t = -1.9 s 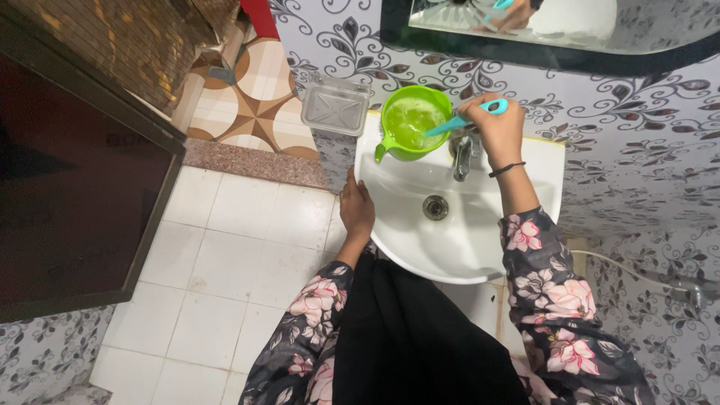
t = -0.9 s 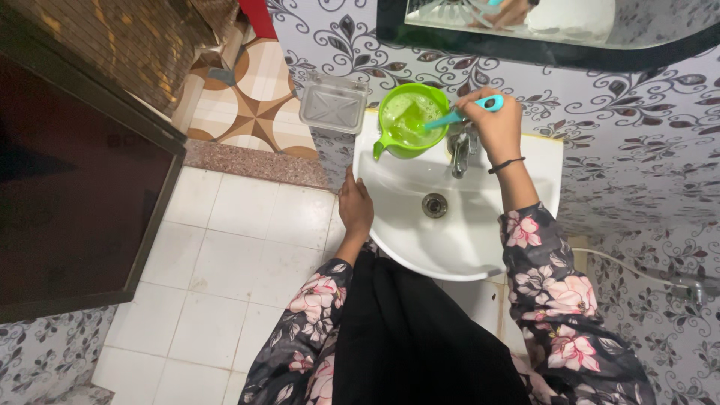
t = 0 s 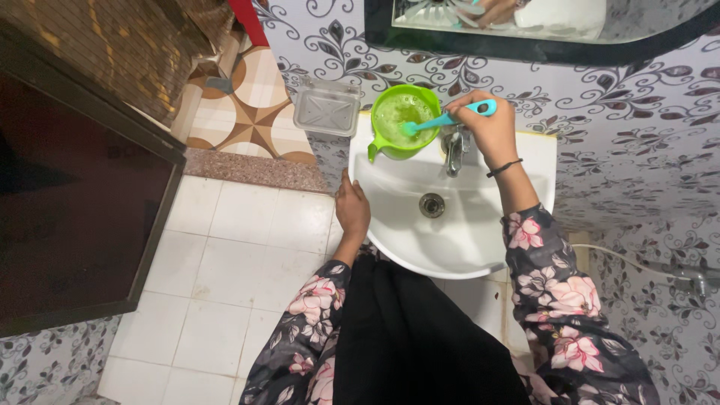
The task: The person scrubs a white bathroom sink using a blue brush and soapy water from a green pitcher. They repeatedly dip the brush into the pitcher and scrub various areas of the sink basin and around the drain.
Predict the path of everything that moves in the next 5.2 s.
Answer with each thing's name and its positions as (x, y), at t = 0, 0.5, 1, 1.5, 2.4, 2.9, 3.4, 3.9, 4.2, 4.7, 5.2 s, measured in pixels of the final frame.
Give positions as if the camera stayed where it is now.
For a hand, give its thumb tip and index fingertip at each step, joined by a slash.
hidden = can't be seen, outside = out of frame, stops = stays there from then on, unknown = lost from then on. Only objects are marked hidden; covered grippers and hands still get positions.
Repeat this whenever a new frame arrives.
turquoise scrub brush: (447, 119) (440, 115) (479, 125) (432, 217) (434, 230) (414, 218) (428, 234) (448, 255) (491, 254) (455, 259) (419, 249)
right hand: (456, 108)/(451, 107) (461, 107)/(456, 105) (508, 126)/(504, 120) (456, 215)/(452, 213) (455, 231)/(451, 226) (441, 226)/(436, 221) (456, 236)/(450, 234) (462, 258)/(462, 256) (478, 259)/(492, 256) (460, 274)/(463, 266) (436, 269)/(433, 260)

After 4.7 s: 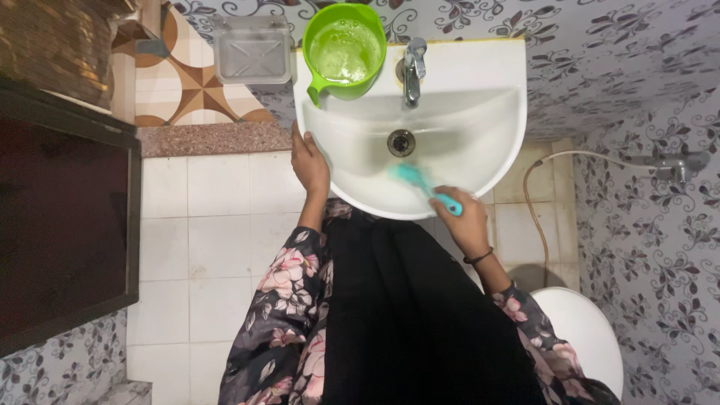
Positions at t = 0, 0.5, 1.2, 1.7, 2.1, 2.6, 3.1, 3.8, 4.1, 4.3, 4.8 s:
turquoise scrub brush: (428, 189) (389, 186) (429, 154) (403, 153) (358, 149) (392, 153) (378, 167) (372, 177) (400, 192) (380, 179) (396, 188)
right hand: (435, 204)/(438, 194) (409, 203)/(406, 194) (417, 179)/(420, 164) (410, 173)/(418, 156) (391, 161)/(384, 156) (406, 181)/(406, 163) (401, 190)/(394, 172) (397, 200)/(389, 178) (437, 204)/(420, 187) (414, 190)/(400, 173) (431, 201)/(416, 183)

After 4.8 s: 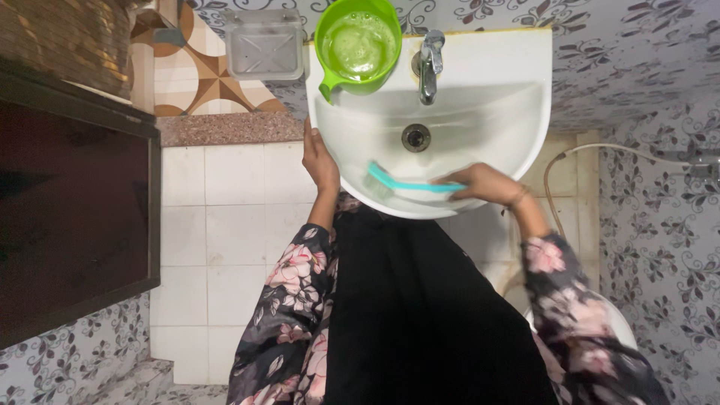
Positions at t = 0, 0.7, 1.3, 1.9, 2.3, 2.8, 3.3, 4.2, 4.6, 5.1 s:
turquoise scrub brush: (414, 187) (396, 173) (394, 179) (433, 173) (452, 168) (447, 164) (459, 147) (467, 143) stops
right hand: (450, 201)/(435, 182) (423, 191)/(417, 176) (425, 198)/(419, 180) (445, 194)/(446, 180) (464, 193)/(465, 177) (459, 190)/(457, 174) (464, 175)/(461, 158) (485, 174)/(473, 158) stops

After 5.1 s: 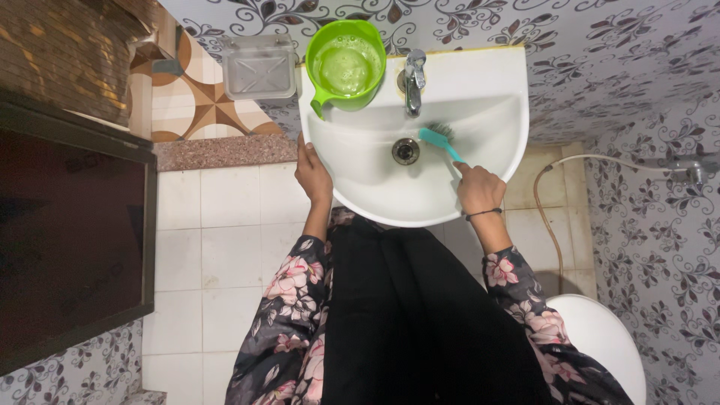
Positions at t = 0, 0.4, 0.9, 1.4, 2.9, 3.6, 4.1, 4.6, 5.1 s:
turquoise scrub brush: (451, 151) (451, 151) (452, 152) (451, 151) (450, 150) (448, 153) (398, 153) (406, 161) (410, 163)
left hand: (309, 145)/(304, 130) (309, 145)/(305, 131) (309, 146)/(305, 131) (309, 145)/(305, 131) (311, 143)/(304, 130) (337, 146)/(316, 136) (407, 174)/(404, 150) stops
right hand: (469, 177)/(457, 163) (467, 179)/(457, 163) (464, 179)/(457, 164) (465, 180)/(457, 164) (465, 177)/(457, 163) (459, 173)/(457, 155) (403, 179)/(407, 163) (407, 177)/(411, 166) (414, 173)/(420, 167)

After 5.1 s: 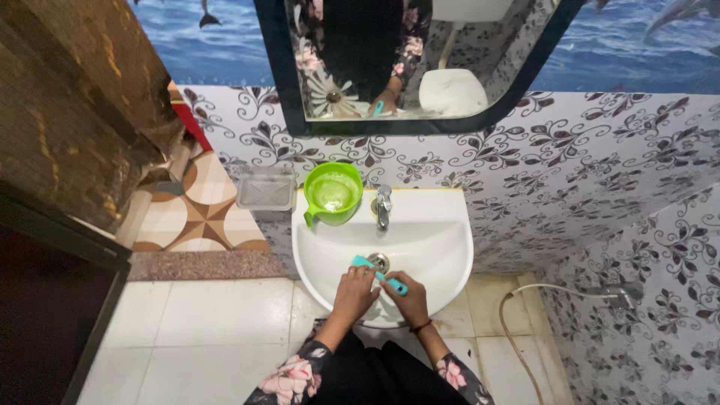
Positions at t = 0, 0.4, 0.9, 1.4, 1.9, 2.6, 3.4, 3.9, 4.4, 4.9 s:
turquoise scrub brush: (379, 276) (368, 282) (362, 279) (364, 270) (367, 275) (383, 283) (355, 282) (394, 291) (424, 274) (392, 308)
left hand: (378, 290)/(374, 269) (366, 293)/(377, 278) (372, 290)/(370, 283) (365, 279)/(369, 275) (369, 285)/(370, 281) (357, 277)/(359, 266) (332, 265)/(328, 250) (332, 268)/(327, 254) (332, 269)/(325, 256) (332, 272)/(327, 262)
right hand: (382, 284)/(387, 279) (360, 312)/(372, 277) (370, 302)/(377, 279) (377, 266)/(377, 253) (362, 304)/(373, 281) (374, 296)/(379, 291) (358, 297)/(355, 288) (370, 308)/(380, 303) (410, 302)/(409, 293) (413, 309)/(406, 306)

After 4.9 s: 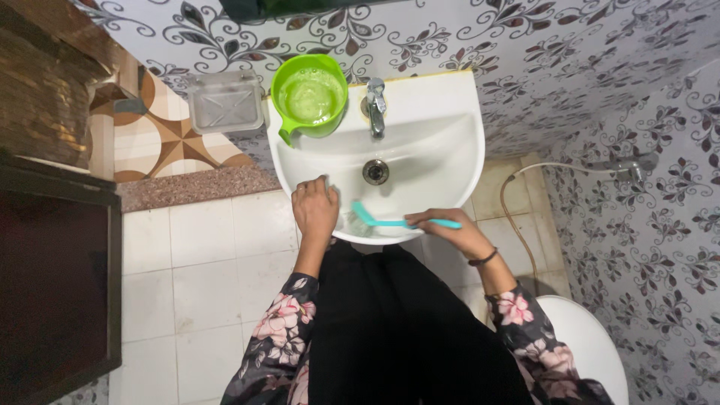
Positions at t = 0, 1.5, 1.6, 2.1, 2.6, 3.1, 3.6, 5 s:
turquoise scrub brush: (403, 223) (349, 200) (355, 196) (380, 181) (362, 182) (363, 192) (394, 193) (361, 194)
left hand: (332, 188)/(324, 177) (291, 177)/(271, 168) (291, 178)/(272, 167) stops
right hand: (426, 222)/(418, 219) (367, 214)/(362, 205) (361, 210)/(358, 201) (371, 202)/(368, 192) (362, 200)/(361, 194) (354, 210)/(358, 200) (371, 208)/(376, 199) (361, 211)/(361, 197)

